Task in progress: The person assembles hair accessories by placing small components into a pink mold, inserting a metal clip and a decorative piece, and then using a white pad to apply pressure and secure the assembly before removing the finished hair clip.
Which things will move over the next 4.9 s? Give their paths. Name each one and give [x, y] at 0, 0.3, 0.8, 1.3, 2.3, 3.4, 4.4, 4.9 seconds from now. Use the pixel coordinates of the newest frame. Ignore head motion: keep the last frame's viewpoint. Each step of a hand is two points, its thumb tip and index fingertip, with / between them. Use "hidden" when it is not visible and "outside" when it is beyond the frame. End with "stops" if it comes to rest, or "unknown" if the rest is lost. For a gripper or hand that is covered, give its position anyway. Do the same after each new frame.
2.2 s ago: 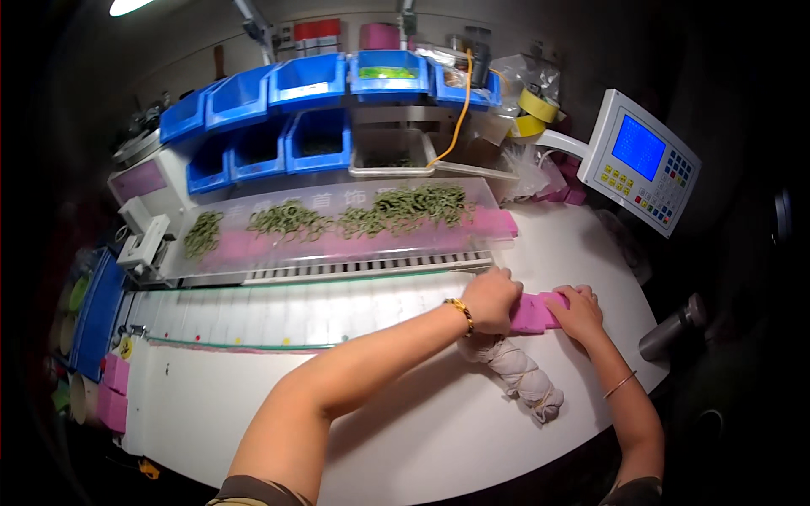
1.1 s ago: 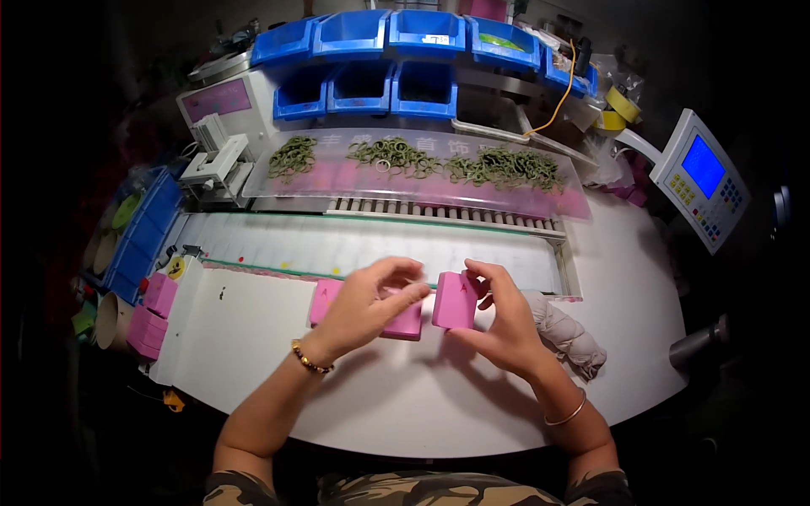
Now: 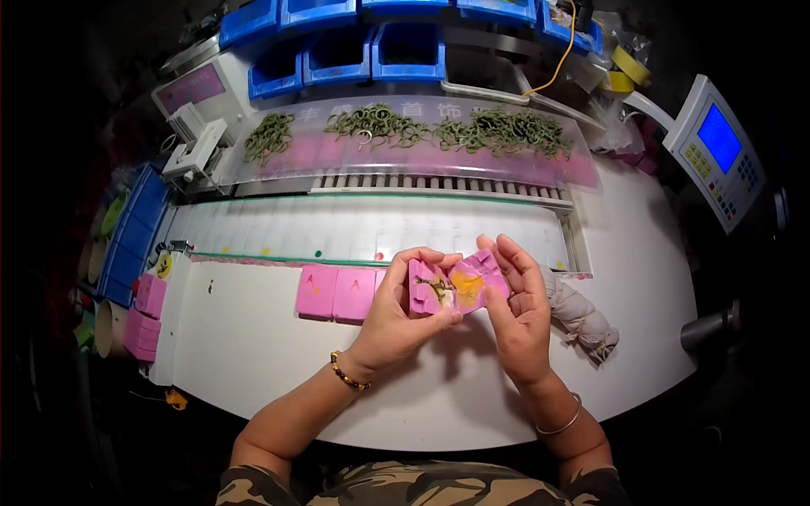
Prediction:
pink rubber mold: [456, 285] [429, 301] [422, 326] [427, 325] [434, 339] [432, 344] [450, 283] [449, 300]
white cloth powder pad: [578, 318] [578, 318] [578, 318] [578, 318] [578, 318] [578, 318] [578, 318] [546, 297]
small green wax piece: [434, 286] [428, 284] [427, 309] [435, 319] [464, 294] [563, 121] hidden hidden
left hand: [459, 316]/[443, 253] [405, 263]/[436, 246] [415, 266]/[427, 279] [417, 258]/[423, 263] [450, 307]/[453, 302] [449, 294]/[450, 291] [418, 224]/[475, 243] [423, 235]/[470, 253]
right hand: [489, 286]/[493, 244] [428, 350]/[439, 335] [442, 330]/[446, 297] [450, 328]/[459, 319] [470, 325]/[478, 315] [570, 110]/[567, 111] [468, 342]/[447, 316] [563, 315]/[543, 274]

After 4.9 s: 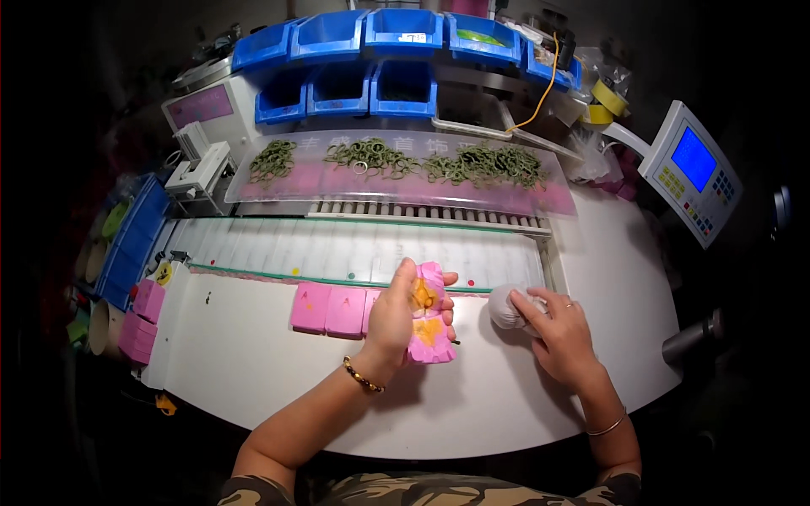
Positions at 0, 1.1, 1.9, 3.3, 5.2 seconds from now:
pink rubber mold: [429, 315] [373, 292] [392, 315] [202, 231] [202, 231]
pink rubber mold: [372, 307] [372, 307] [372, 307] [451, 335] [439, 329]
white cloth powder pad: [521, 316] [524, 314] [557, 343] stops
left hand: [407, 259]/[450, 276] [351, 253]/[397, 268] [430, 332]/[399, 294] [437, 346]/[455, 314] [449, 371]/[451, 284]
right hand: [539, 333]/[518, 294] [546, 338]/[516, 307] [439, 310]/[447, 296] [484, 358]/[497, 287] [418, 361]/[447, 299]

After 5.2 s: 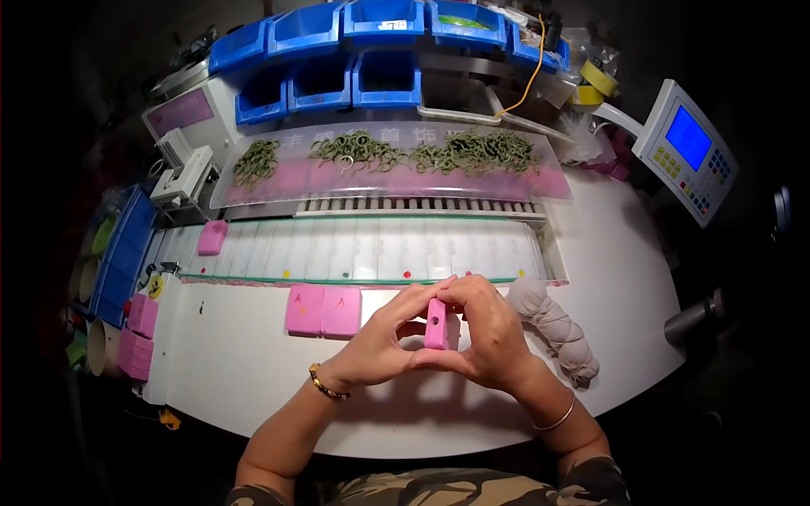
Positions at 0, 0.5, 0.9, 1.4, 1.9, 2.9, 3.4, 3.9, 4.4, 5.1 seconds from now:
pink rubber mold: [437, 325] [437, 293] [444, 328] [397, 348] [405, 341] [414, 360] [414, 347] [417, 347] [414, 346] [439, 323]
small green wax piece: hidden [456, 287] [444, 325] [399, 334] [398, 343] [447, 314] [443, 309] [442, 302] [493, 122] hidden
left hand: [450, 366]/[447, 276] [441, 328]/[414, 272] [425, 311]/[423, 303] [396, 283]/[409, 295] [388, 285]/[396, 302] [430, 325]/[437, 320] [428, 318]/[430, 314] [436, 323]/[432, 322] [432, 317]/[426, 307] [426, 282]/[436, 293]
right hand: [417, 358]/[443, 293] [478, 276]/[468, 256] [451, 312]/[437, 295] [395, 375]/[405, 287] [411, 355]/[410, 346] [434, 339]/[447, 331] [439, 335]/[445, 320] [445, 315]/[448, 292] [491, 127]/[492, 123] [447, 350]/[434, 329]

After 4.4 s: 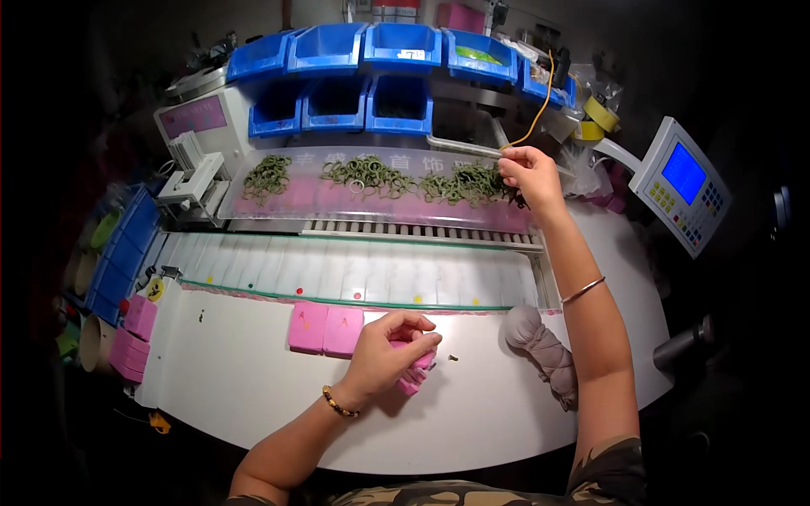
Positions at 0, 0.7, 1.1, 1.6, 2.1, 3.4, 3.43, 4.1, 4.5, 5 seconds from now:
pink rubber mold: [416, 367] [462, 343] [458, 331] [446, 343] [443, 357] [417, 366] [413, 369] [359, 362] [289, 261] [211, 254]
pink rubber mold: [343, 330] [343, 330] [343, 330] [343, 330] [343, 330] [343, 330] [343, 330] [343, 330] [343, 330] [418, 316]
white cloth powder pad: [542, 352] [542, 352] [542, 352] [528, 340] [483, 348] [537, 364] stops
left hand: [435, 339]/[429, 330] [432, 306]/[441, 316] [421, 278]/[439, 302] [419, 285]/[436, 312] [412, 299]/[425, 306] [426, 356]/[423, 343] [425, 358]/[423, 344] [387, 363]/[399, 326] [310, 267]/[287, 255] [407, 306]/[433, 299]
right hand: [501, 160]/[501, 155] [449, 371]/[438, 351] [448, 378]/[427, 354] [543, 355]/[532, 319] [509, 371]/[484, 339] [445, 362]/[445, 344] [445, 362]/[443, 344] [421, 322]/[408, 300] [352, 363]/[349, 292] [424, 348]/[437, 277]

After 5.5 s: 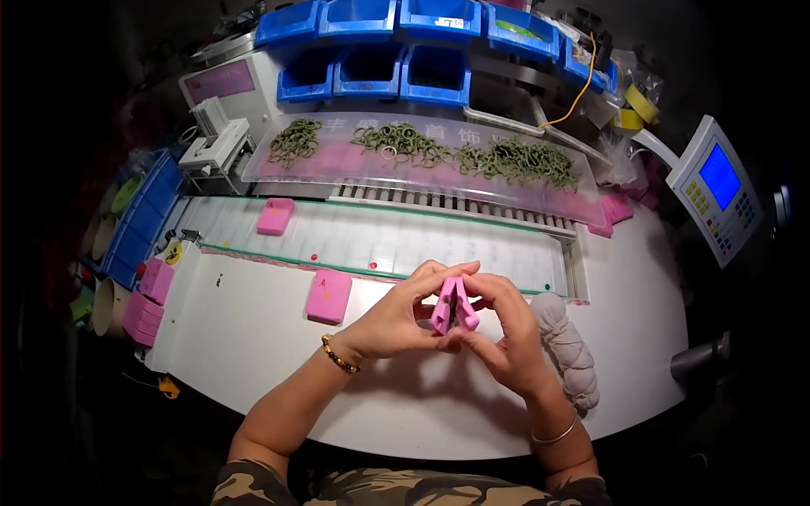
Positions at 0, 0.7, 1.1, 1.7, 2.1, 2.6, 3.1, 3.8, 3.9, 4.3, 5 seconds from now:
pink rubber mold: [453, 306] [473, 296] [418, 308] [433, 338] [430, 346] [446, 355] [454, 358] [439, 344] [441, 339] [488, 305] [472, 311]
white cloth powder pad: [567, 348] [567, 348] [567, 348] [567, 348] [567, 348] [567, 348] [567, 348] [567, 348] [567, 348] [567, 348] [547, 328]
small green wax piece: hidden hidden [415, 290] [434, 334] [481, 300] [474, 319] [473, 320] hidden hidden hidden hidden
left hand: [462, 348]/[473, 265] [478, 313]/[474, 253] [390, 246]/[437, 268] [436, 283]/[448, 310] [436, 276]/[458, 305] [463, 334]/[465, 330] [472, 338]/[468, 335] [454, 304]/[455, 301] [446, 291]/[448, 292] [459, 274]/[479, 290] [451, 254]/[468, 274]
right hand: [452, 331]/[467, 280] [468, 319]/[483, 300] [414, 362]/[416, 341] [444, 326]/[455, 311] [487, 320]/[498, 318] [469, 349]/[478, 339] [482, 326]/[482, 309] [587, 165]/[585, 162] [571, 214]/[570, 212] [485, 328]/[479, 305] [551, 351]/[550, 301]

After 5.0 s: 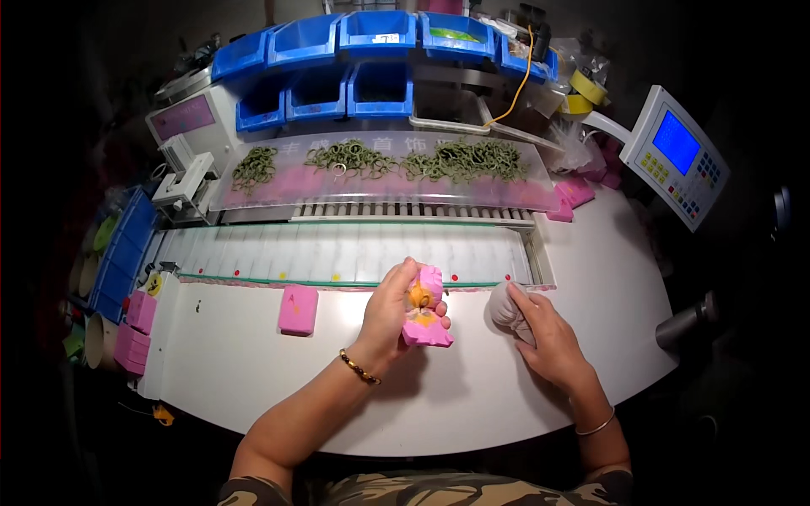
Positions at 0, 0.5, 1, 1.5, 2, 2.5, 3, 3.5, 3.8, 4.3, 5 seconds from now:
pink rubber mold: [427, 307] [436, 329] [409, 319] [392, 289] [407, 308] [382, 305] [277, 249] [238, 239] stops
pink rubber mold: [297, 310] [297, 310] [297, 310] [297, 310] [297, 310] [297, 310] [297, 310] [297, 310] [350, 311] [410, 305] [375, 311]
white cloth powder pad: [513, 318] [469, 331] [487, 318] [499, 317] [546, 338] stops
small green wax piece: hidden hidden hidden hidden hidden hidden hidden hidden hidden [414, 311] [379, 297]
left hand: [407, 258]/[426, 276] [415, 277]/[433, 286] [389, 270]/[406, 275] [366, 258]/[388, 267] [409, 289]/[414, 280] [409, 320]/[380, 292] [301, 256]/[283, 242] [307, 281]/[274, 254] [374, 326]/[352, 288] [428, 346]/[429, 267] [360, 260]/[392, 277]
right hand: [522, 340]/[512, 291] [493, 353]/[459, 325] [507, 343]/[472, 315] [514, 343]/[490, 317] [457, 332]/[458, 291] [432, 314]/[445, 296] [423, 328]/[425, 311] [427, 325]/[426, 310] [415, 330]/[418, 307] [423, 329]/[420, 282] [379, 366]/[368, 345]

